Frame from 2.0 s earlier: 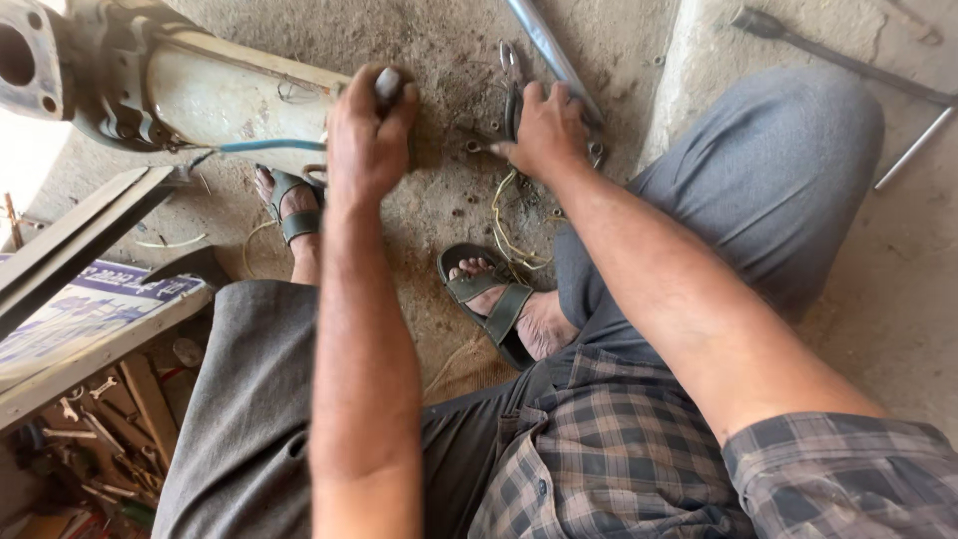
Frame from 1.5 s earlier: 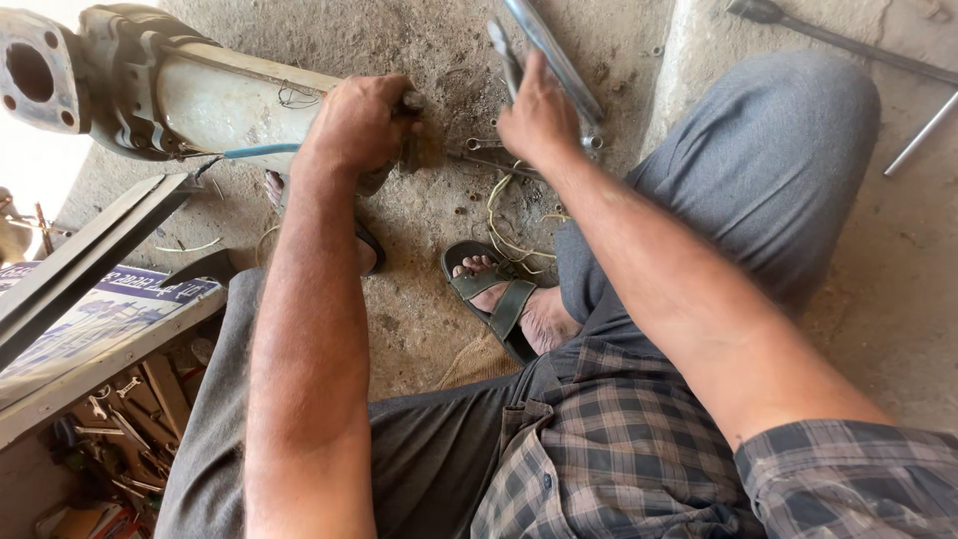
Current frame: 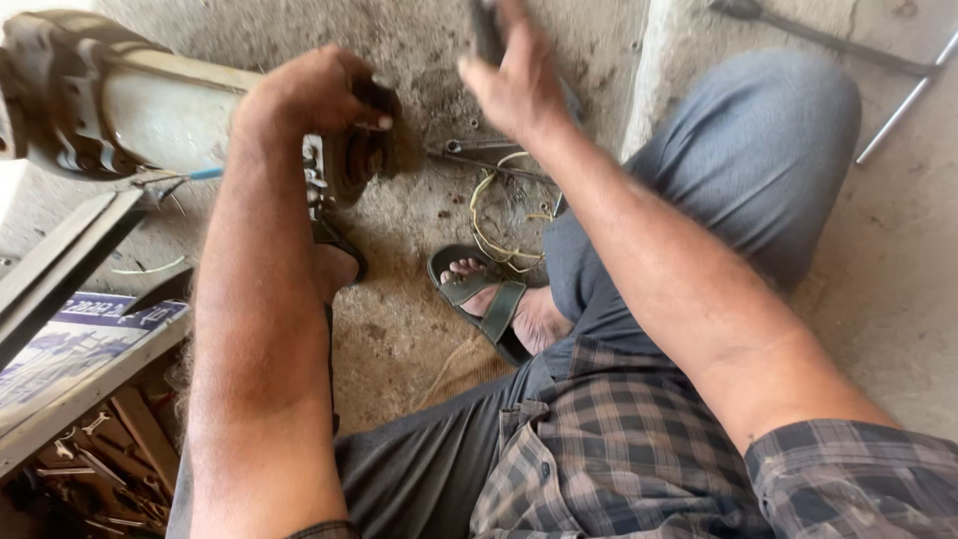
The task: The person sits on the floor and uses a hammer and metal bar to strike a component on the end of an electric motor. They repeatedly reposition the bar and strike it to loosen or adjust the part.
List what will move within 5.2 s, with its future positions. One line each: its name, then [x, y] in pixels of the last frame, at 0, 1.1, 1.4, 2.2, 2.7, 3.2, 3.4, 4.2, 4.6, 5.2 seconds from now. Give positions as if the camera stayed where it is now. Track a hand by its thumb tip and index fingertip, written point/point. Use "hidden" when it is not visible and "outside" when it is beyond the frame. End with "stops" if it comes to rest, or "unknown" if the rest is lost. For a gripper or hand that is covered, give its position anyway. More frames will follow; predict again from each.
flat steel bar (chisel): [376, 99] [376, 95] [378, 90] [376, 97] [380, 101] [380, 105] [372, 107] [369, 90] [370, 80] [379, 86]
dark-handled pliers: [484, 27] [479, 19] [422, 87] [413, 81] [493, 15] [501, 25] [435, 102] [459, 122] [485, 127] [485, 127]
left hand: [381, 133]/[379, 104] [382, 127]/[385, 107] [384, 123]/[380, 98] [384, 122]/[389, 104] [385, 133]/[386, 106] [386, 132]/[384, 106] [378, 128]/[382, 109] [379, 111]/[379, 95] [380, 85]/[369, 66] [383, 87]/[370, 70]
right hand: [468, 84]/[469, 61] [477, 64]/[474, 30] [470, 128]/[466, 105] [487, 93]/[465, 69] [485, 65]/[490, 41] [477, 64]/[486, 34] [493, 124]/[482, 92] [491, 147]/[491, 97] [385, 192]/[392, 150] [375, 187]/[385, 152]

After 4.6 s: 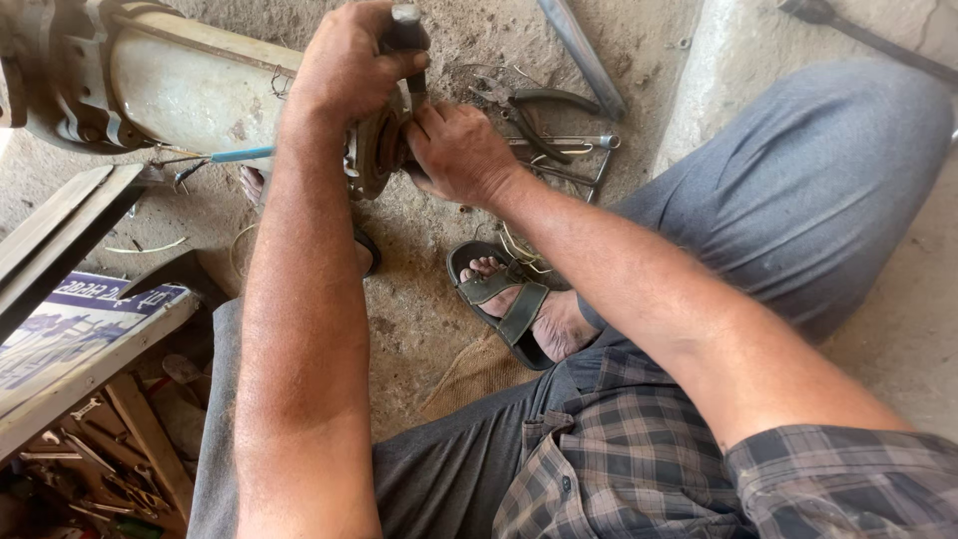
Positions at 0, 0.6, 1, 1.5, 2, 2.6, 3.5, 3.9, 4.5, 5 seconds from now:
flat steel bar (chisel): [409, 48] [419, 57] [418, 68] [497, 59] stops
dark-handled pliers: [530, 109] [530, 109] [530, 109] [527, 112] [473, 171] [457, 179] [449, 177] [442, 182] [453, 168] [444, 171]
left hand: [420, 55]/[408, 33] [422, 57]/[408, 37] [421, 67]/[419, 50] [431, 142]/[447, 157] [454, 159]/[448, 147] [436, 165]/[450, 157] [421, 157]/[436, 155] [404, 156]/[419, 157] [381, 135]/[401, 124] [386, 147]/[408, 126]
right hand: [411, 172]/[423, 128] [402, 167]/[413, 128] [453, 143]/[474, 151] [541, 153]/[555, 137] [500, 213]/[498, 203] [484, 256]/[476, 211] [494, 251]/[487, 184] [480, 252]/[476, 201] [487, 236]/[490, 202] [478, 244]/[483, 225]

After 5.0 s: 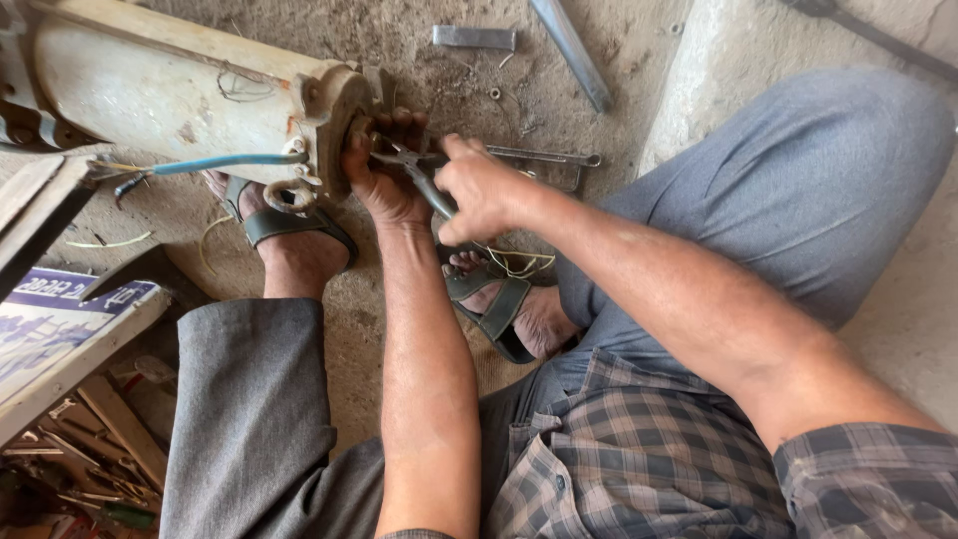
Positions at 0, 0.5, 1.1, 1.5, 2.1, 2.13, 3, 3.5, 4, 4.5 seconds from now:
dark-handled pliers: [421, 166] [410, 155] [424, 174] [426, 169] [433, 167] [434, 165] [427, 177] [429, 175] [433, 169] [427, 209]
left hand: [358, 140]/[382, 115] [344, 133]/[375, 111] [364, 119]/[380, 117] [358, 148]/[389, 120] [363, 107]/[378, 111] [365, 108]/[379, 112] [362, 111]/[374, 111] [365, 117]/[382, 120] [370, 131]/[391, 128] [355, 122]/[380, 109]
right hand: [460, 240]/[465, 220] [448, 219]/[440, 202] [459, 240]/[442, 191] [454, 238]/[438, 190] [456, 243]/[443, 172] [455, 243]/[443, 172] [478, 247]/[452, 182] [481, 248]/[469, 198] [489, 241]/[486, 204] [458, 261]/[458, 241]

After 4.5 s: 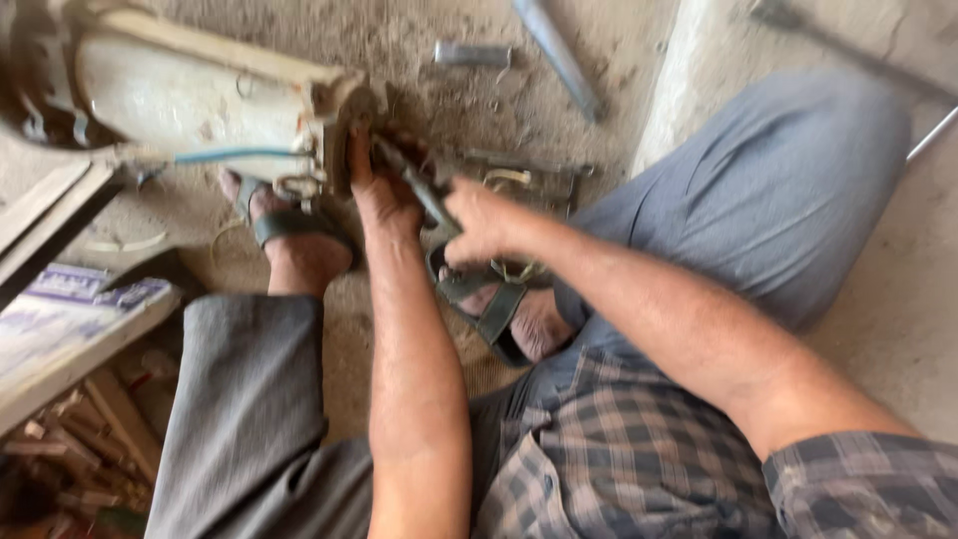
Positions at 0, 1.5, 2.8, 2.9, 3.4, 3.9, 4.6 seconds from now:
flat steel bar (chisel): [473, 55] [473, 55] [476, 47] [476, 52] [476, 58] [434, 136] [376, 100]
dark-handled pliers: [419, 186] [482, 85] [494, 103] [494, 103] [494, 103] [499, 101] [504, 98]
left hand: [359, 116]/[383, 107] [374, 140]/[402, 124] [426, 144]/[444, 140] [449, 134]/[440, 124] [474, 142]/[456, 122] [453, 136]/[440, 125] [407, 117]/[373, 102]
right hand: [452, 254]/[453, 236] [460, 120]/[470, 109] [497, 55]/[514, 44] [494, 62]/[501, 46] [493, 86]/[512, 59] [442, 100]/[458, 76] [528, 107]/[530, 87]

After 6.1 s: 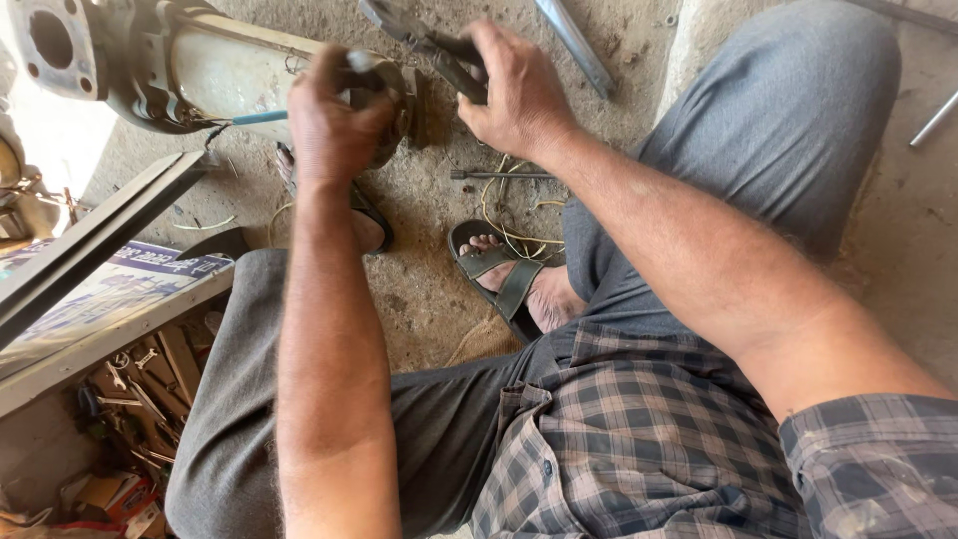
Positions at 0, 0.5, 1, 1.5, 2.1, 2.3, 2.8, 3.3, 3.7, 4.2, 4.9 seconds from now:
flat steel bar (chisel): [361, 70] [388, 70] [385, 78] [385, 83] [387, 85] [381, 85] [384, 84] [385, 82] [380, 79] [386, 80] [392, 79]
dark-handled pliers: [427, 43] [429, 48] [423, 42] [421, 62] [432, 36] [426, 66] [435, 38] [455, 3] [437, 1] [429, 4] [448, 19]
left hand: [388, 87]/[372, 66] [406, 89]/[389, 71] [404, 96]/[385, 68] [404, 95]/[388, 79] [391, 96]/[379, 70] [397, 93]/[379, 63] [404, 97]/[384, 78] [403, 102]/[383, 92] [405, 89]/[388, 79] [412, 98]/[390, 96] [410, 100]/[389, 88]
right hand: [467, 81]/[473, 50] [467, 96]/[473, 57] [455, 83]/[462, 46] [452, 107]/[459, 61] [453, 86]/[460, 51] [466, 98]/[464, 63] [462, 82]/[463, 47] [447, 66]/[459, 32] [451, 68]/[460, 34] [439, 70]/[442, 23] [461, 79]/[466, 36]

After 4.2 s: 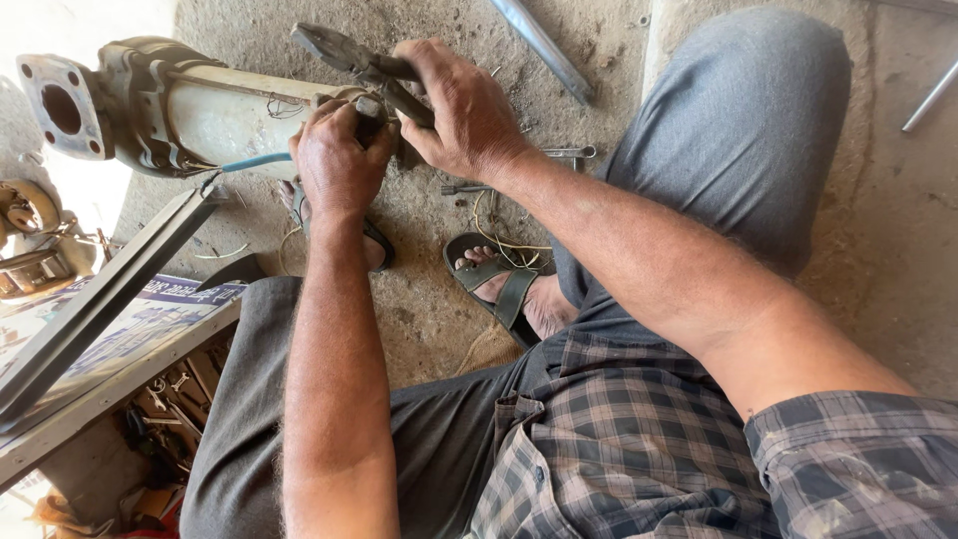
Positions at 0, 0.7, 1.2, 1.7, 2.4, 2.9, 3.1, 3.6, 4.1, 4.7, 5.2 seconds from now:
flat steel bar (chisel): [367, 117] [373, 114] [350, 109] [365, 117] [366, 124] [366, 118] [372, 111] [365, 107] [368, 101] [376, 94] [382, 99]
dark-handled pliers: [368, 66] [396, 67] [400, 26] [359, 72] [402, 105] [379, 22] [389, 42] [404, 102] [395, 49] [400, 34] [405, 79]
left hand: [393, 131]/[372, 131] [392, 132]/[372, 122] [383, 118]/[367, 115] [393, 127]/[367, 119] [395, 121]/[370, 110] [393, 129]/[369, 116] [399, 131]/[373, 124] [388, 120]/[369, 113] [387, 117]/[365, 105] [392, 117]/[377, 110] [399, 113]/[381, 107]
right hand: [410, 105]/[405, 63] [437, 107]/[435, 67] [440, 80]/[442, 40] [405, 99]/[390, 51] [462, 108]/[446, 76] [409, 63]/[412, 28] [432, 98]/[421, 64] [462, 141]/[459, 112] [449, 91]/[449, 54] [441, 80]/[440, 45] [456, 110]/[455, 87]

